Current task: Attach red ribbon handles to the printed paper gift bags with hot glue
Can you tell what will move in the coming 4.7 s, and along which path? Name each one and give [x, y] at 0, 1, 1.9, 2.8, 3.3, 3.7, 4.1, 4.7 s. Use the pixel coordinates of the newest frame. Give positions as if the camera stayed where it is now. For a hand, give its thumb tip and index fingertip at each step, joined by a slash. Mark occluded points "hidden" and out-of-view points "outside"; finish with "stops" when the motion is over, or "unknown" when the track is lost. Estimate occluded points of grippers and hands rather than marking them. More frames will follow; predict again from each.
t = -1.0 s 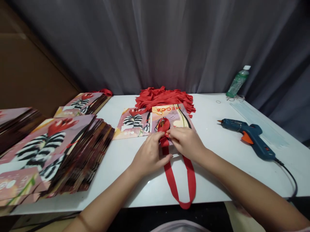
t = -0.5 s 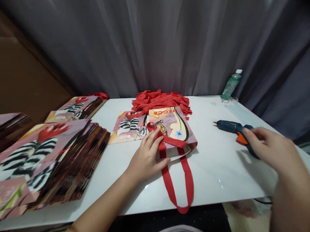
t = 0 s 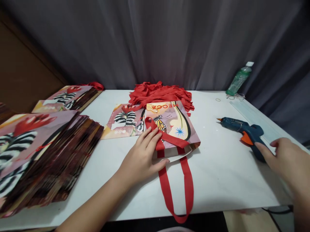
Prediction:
blue hot glue gun with orange trigger: [249, 131] [249, 131] [249, 131] [283, 169] outside [235, 193] [212, 171] [199, 162]
left hand: [166, 158]/[163, 133] [166, 157]/[165, 131] [167, 157]/[164, 131] [166, 158]/[163, 127] [169, 157]/[164, 127] [169, 164]/[165, 129] stops
right hand: [252, 141]/[265, 149] [184, 188]/[180, 166] unknown

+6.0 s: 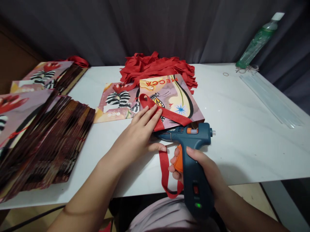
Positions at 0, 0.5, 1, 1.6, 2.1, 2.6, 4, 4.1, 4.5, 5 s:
blue hot glue gun with orange trigger: [190, 144] [191, 144] [191, 145] [199, 145] [210, 151] [207, 161] [205, 160] [204, 156] [202, 151] [216, 152]
left hand: [168, 151]/[161, 109] [168, 151]/[161, 109] [168, 150]/[162, 109] [169, 150]/[161, 110] [170, 151]/[162, 109] [170, 150]/[162, 109] [169, 153]/[159, 111] [165, 147]/[159, 113] [148, 143]/[160, 114] [150, 144]/[160, 114]
right hand: [184, 145]/[174, 156] [184, 149]/[175, 159] [183, 149]/[176, 160] [192, 150]/[185, 155] [197, 160]/[194, 163] [192, 177]/[196, 178] [195, 177]/[195, 173] [196, 174]/[191, 167] [192, 165]/[189, 160] [202, 165]/[201, 164]

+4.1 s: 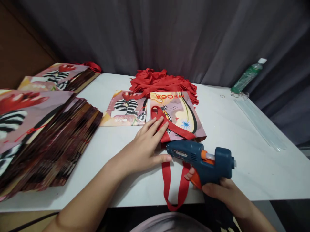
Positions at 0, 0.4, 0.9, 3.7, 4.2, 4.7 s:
blue hot glue gun with orange trigger: [207, 168] [205, 163] [218, 166] [247, 177] [235, 171] [228, 165]
left hand: [171, 157]/[168, 123] [155, 151]/[168, 125] [156, 152]/[168, 125] [156, 150]/[168, 123] [162, 151]/[169, 125] [164, 153]/[170, 126]
right hand: [200, 184]/[194, 179] [197, 175]/[193, 171] [206, 177]/[204, 177] [235, 185]/[232, 181] [223, 187]/[227, 186] [217, 171]/[220, 172]

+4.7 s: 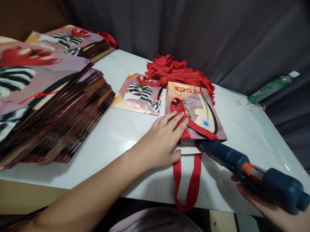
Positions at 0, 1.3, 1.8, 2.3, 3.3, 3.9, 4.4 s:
blue hot glue gun with orange trigger: [249, 175] [256, 176] [242, 174] [229, 171] [306, 185] [268, 144] [266, 144]
right hand: [236, 179]/[237, 180] [249, 186]/[243, 174] unknown

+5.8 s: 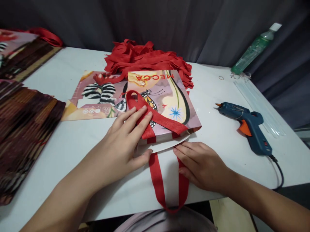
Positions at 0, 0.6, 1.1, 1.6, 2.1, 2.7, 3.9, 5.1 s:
right hand: [180, 168]/[174, 152] [155, 190]/[150, 165] [157, 180]/[152, 165] [180, 174]/[178, 170] [182, 160]/[176, 151] [180, 161]/[174, 150] [158, 175]/[151, 157] [163, 182]/[157, 162]

